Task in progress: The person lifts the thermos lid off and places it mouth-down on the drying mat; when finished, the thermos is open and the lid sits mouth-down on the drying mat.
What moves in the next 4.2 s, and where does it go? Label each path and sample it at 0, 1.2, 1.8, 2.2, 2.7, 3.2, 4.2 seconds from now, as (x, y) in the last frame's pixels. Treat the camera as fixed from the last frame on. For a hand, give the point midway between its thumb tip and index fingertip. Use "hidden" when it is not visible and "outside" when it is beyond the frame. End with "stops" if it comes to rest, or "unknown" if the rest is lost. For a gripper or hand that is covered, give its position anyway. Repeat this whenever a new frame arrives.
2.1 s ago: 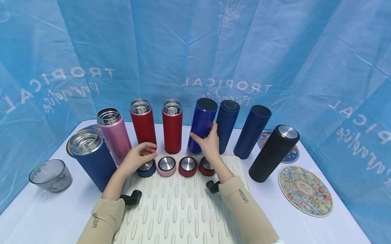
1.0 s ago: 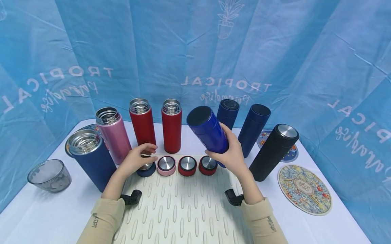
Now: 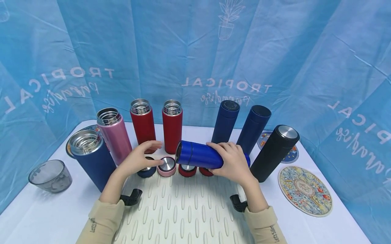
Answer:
glossy blue thermos body: (217, 157) (214, 165) (213, 165) (213, 164) (213, 162) (217, 159) (215, 160)
glossy blue thermos lid: (184, 152) (178, 163) (176, 163) (175, 162) (175, 162) (179, 159) (178, 159)
left hand: (160, 152) (177, 162) (175, 162) (175, 160) (174, 156) (176, 155) (174, 153)
right hand: (204, 156) (198, 164) (196, 164) (196, 164) (196, 163) (201, 160) (200, 160)

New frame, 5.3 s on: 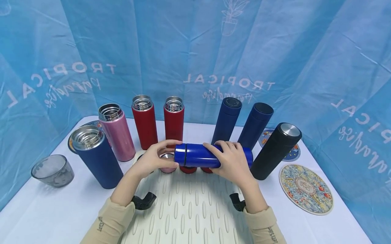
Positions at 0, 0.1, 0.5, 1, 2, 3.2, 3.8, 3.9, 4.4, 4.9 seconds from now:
glossy blue thermos body: (218, 157) (218, 156) (217, 157) (217, 157) (219, 156) (220, 155) (220, 154) (220, 154) (221, 151) (219, 140)
left hand: (176, 152) (176, 152) (175, 149) (174, 146) (175, 149) (176, 151) (175, 147) (174, 146) (170, 143) (170, 144)
right hand: (202, 156) (202, 157) (201, 157) (202, 157) (203, 156) (204, 154) (204, 154) (204, 154) (207, 152) (215, 142)

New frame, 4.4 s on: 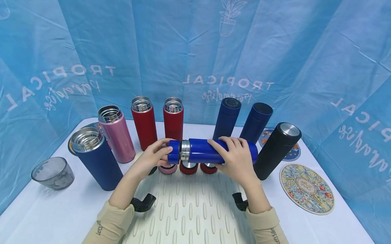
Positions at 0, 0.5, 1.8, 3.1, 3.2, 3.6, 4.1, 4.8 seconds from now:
glossy blue thermos body: (221, 152) (219, 140) (202, 127) stops
glossy blue thermos lid: (173, 152) (174, 153) (174, 154) (174, 157) (170, 159) (153, 175) (146, 185) (146, 186)
left hand: (170, 144) (170, 145) (171, 146) (171, 151) (168, 155) (154, 171) (146, 185) (146, 186)
right hand: (206, 152) (214, 142) (198, 124) unknown

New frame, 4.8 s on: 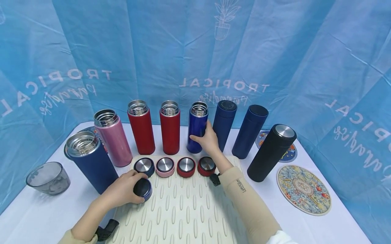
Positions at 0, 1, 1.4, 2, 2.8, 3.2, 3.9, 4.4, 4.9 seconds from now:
matte navy thermos body: (222, 129) (222, 129) (221, 130) (222, 129) (224, 138) (223, 143) (225, 149) (222, 150) (222, 153)
matte navy thermos lid: (227, 109) (227, 109) (227, 109) (227, 107) (216, 115) (204, 127) (195, 142) (192, 144) (188, 149)
left hand: (143, 189) (143, 189) (143, 189) (143, 189) (143, 190) (143, 190) (144, 189) (149, 177) (171, 153)
right hand: (194, 127) (223, 123) (219, 122) (218, 121) (215, 129) (212, 137) (209, 145) (207, 148) (204, 151)

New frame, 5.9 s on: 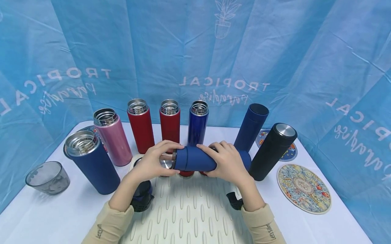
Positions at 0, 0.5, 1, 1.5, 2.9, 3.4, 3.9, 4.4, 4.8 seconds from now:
left hand: (177, 159) (176, 159) (176, 151) (178, 155) (175, 152) (177, 158) (176, 152) stops

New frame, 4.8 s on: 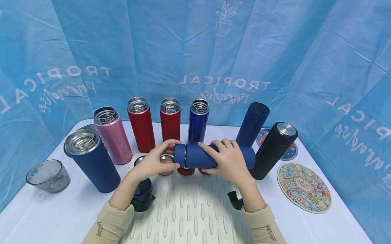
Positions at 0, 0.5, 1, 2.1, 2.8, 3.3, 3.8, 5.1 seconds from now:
matte navy thermos body: (220, 157) (220, 156) (219, 157) (219, 157) (219, 155) (220, 153) (227, 137) (220, 127)
matte navy thermos lid: (180, 156) (180, 155) (180, 155) (179, 155) (178, 155) (173, 153) (174, 154) (177, 165)
left hand: (177, 153) (178, 152) (177, 154) (177, 154) (175, 150) (170, 146) (170, 147) (176, 161)
right hand: (196, 157) (197, 157) (197, 157) (196, 156) (197, 156) (199, 152) (219, 135) (219, 119)

